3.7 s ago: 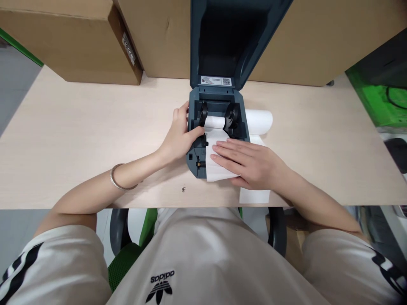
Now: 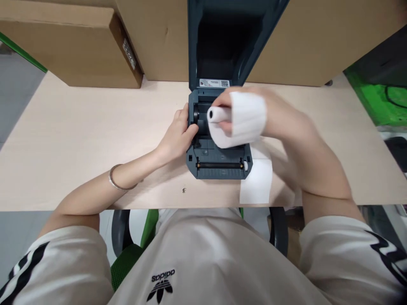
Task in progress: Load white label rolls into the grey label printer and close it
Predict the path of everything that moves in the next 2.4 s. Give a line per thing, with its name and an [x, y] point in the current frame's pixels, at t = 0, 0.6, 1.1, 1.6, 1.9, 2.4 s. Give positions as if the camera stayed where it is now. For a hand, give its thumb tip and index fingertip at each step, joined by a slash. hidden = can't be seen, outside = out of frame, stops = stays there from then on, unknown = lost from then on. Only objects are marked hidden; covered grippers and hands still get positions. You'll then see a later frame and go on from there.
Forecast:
small white label roll: [232, 126] [273, 126] [270, 127] [265, 127] stops
large white label roll: [257, 122] [257, 122] [257, 122] [234, 114] [217, 108] [215, 118]

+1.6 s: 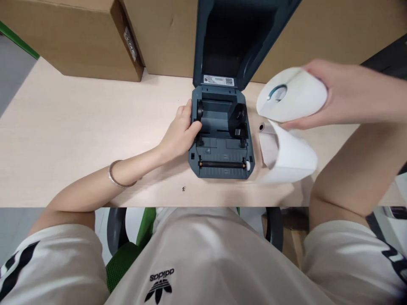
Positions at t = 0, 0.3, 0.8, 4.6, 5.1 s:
large white label roll: [239, 114] [221, 107] [217, 116] [221, 117] [221, 117]
left hand: [197, 124]/[197, 98] [197, 122]/[197, 98] [195, 122]/[196, 100] [200, 112]/[197, 101] [204, 116]/[196, 103]

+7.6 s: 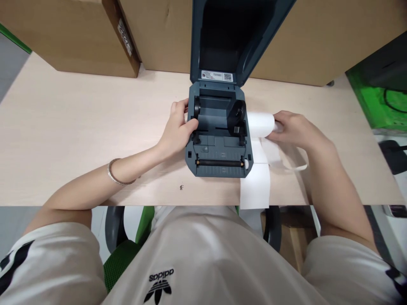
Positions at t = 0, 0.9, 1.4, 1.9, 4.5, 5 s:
small white label roll: [277, 126] [239, 123] [211, 120] [212, 120] [215, 121] [215, 121]
grey label printer lid: [231, 34] [231, 34] [231, 34] [231, 34] hidden [236, 23]
left hand: [193, 126]/[195, 102] [193, 127]/[194, 102] [194, 125]/[194, 102] [194, 126]/[193, 102] [202, 118]/[194, 101] [198, 123]/[193, 102]

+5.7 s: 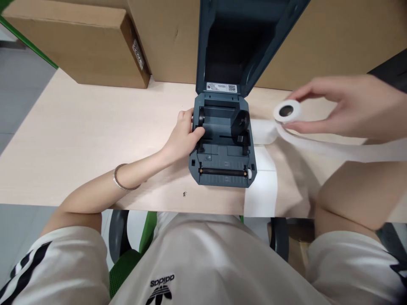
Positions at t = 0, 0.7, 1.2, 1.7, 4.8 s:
small white label roll: [287, 111] [279, 134] stops
large white label roll: [264, 131] [264, 131] [292, 132] [223, 114] hidden
grey label printer lid: [240, 41] [240, 41] [240, 41] [240, 41] [232, 122]
left hand: [199, 134]/[201, 110] [199, 133]/[201, 110] [198, 131]/[198, 109] [199, 130]/[199, 109] [184, 112]/[208, 104]
right hand: [280, 121]/[279, 108] [280, 124]/[276, 110] [287, 146]/[282, 127] [230, 133]/[226, 115] [238, 171]/[213, 163]

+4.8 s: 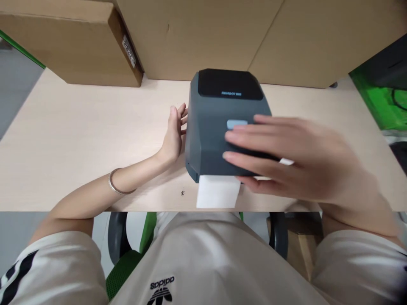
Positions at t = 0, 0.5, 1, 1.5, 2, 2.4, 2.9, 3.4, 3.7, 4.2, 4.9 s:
small white label roll: [275, 129] [275, 129] [275, 129] [275, 129] [275, 129] [275, 129] [275, 129] [304, 128] [248, 127] [231, 127] [211, 126]
large white label roll: hidden [218, 121] [218, 121] [215, 120] [283, 88] [258, 119] [260, 122] stops
grey label printer lid: [228, 119] [230, 82] [233, 27] stops
left hand: [178, 109]/[203, 101] [193, 134]/[192, 102] [194, 135]/[194, 102] [193, 134]/[196, 105] stops

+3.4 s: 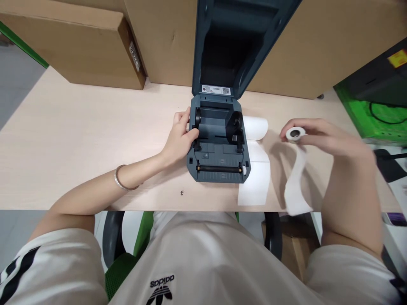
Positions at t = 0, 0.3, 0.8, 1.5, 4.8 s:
small white label roll: [296, 133] [246, 131] [230, 130] [211, 129] [216, 131]
grey label printer lid: [234, 42] [234, 42] [234, 42] [234, 42] [243, 97]
right hand: [281, 141]/[280, 141] [242, 140]/[229, 132] unknown

